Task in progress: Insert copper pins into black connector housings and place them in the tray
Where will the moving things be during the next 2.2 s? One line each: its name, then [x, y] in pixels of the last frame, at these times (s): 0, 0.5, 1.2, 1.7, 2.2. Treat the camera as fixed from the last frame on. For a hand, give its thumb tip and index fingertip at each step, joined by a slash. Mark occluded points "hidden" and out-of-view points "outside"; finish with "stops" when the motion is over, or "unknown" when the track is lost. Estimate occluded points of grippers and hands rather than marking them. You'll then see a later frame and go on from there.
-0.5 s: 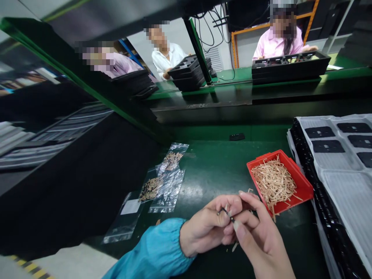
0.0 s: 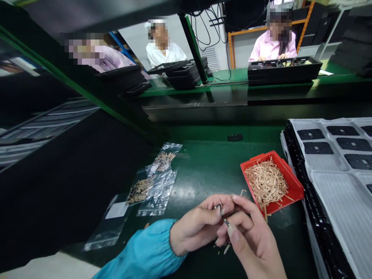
small copper pin strip: [224, 217] [234, 220] [233, 220] [223, 195] [247, 216]
left hand: [224, 210]/[229, 219] [205, 193]/[204, 181] [231, 220]/[231, 220] [219, 191]/[220, 187] [238, 210]/[242, 203]
right hand: [233, 224]/[230, 200] [239, 218]/[248, 194] [231, 234]/[241, 203] [262, 213]/[293, 184] [259, 222]/[267, 195]

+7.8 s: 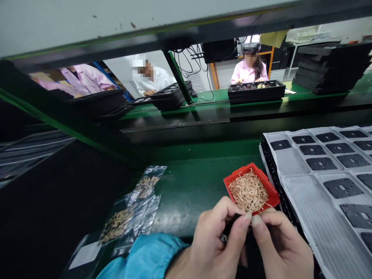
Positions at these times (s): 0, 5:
black connector housing: [237, 226] [212, 128]
left hand: [251, 212]/[243, 228] [162, 190]/[171, 177]
right hand: [254, 214]/[251, 229] [133, 244]/[126, 275]

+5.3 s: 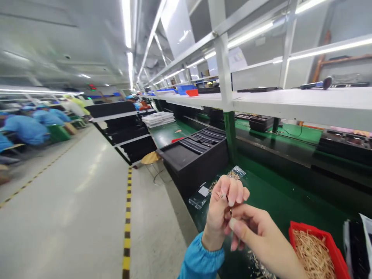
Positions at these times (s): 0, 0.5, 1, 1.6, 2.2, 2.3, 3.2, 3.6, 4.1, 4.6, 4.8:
black connector housing: outside outside outside outside outside outside [336, 213] [312, 196] [310, 197] [310, 201] [309, 202]
small copper pin strip: [230, 209] [216, 221] [238, 206] [302, 224] [313, 210] [320, 208] [351, 209] [318, 195] [314, 195] [314, 199] [313, 199]
left hand: [225, 188]/[227, 196] [216, 202]/[210, 206] [225, 212]/[223, 201] [224, 181]/[231, 187] [308, 195]/[306, 182] [310, 194]/[311, 182] unknown
right hand: [231, 216]/[227, 225] [216, 228]/[217, 237] [238, 210]/[238, 222] [304, 233]/[305, 244] [320, 204]/[308, 196] [325, 204]/[315, 196] [361, 218]/[354, 211] [328, 200]/[330, 194] [328, 203]/[332, 192] [326, 205]/[329, 195] [326, 201]/[326, 194]

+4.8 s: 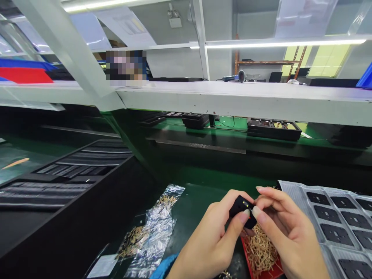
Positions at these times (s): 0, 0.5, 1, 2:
black connector housing: [244, 212] [242, 213] [229, 200] [237, 202]
left hand: [248, 211]/[253, 205] [248, 201]/[256, 211] [223, 182]/[232, 197] [235, 188]/[243, 195]
right hand: [256, 207]/[256, 192] [256, 210]/[254, 196] [254, 205]/[252, 194] [249, 200]/[247, 197]

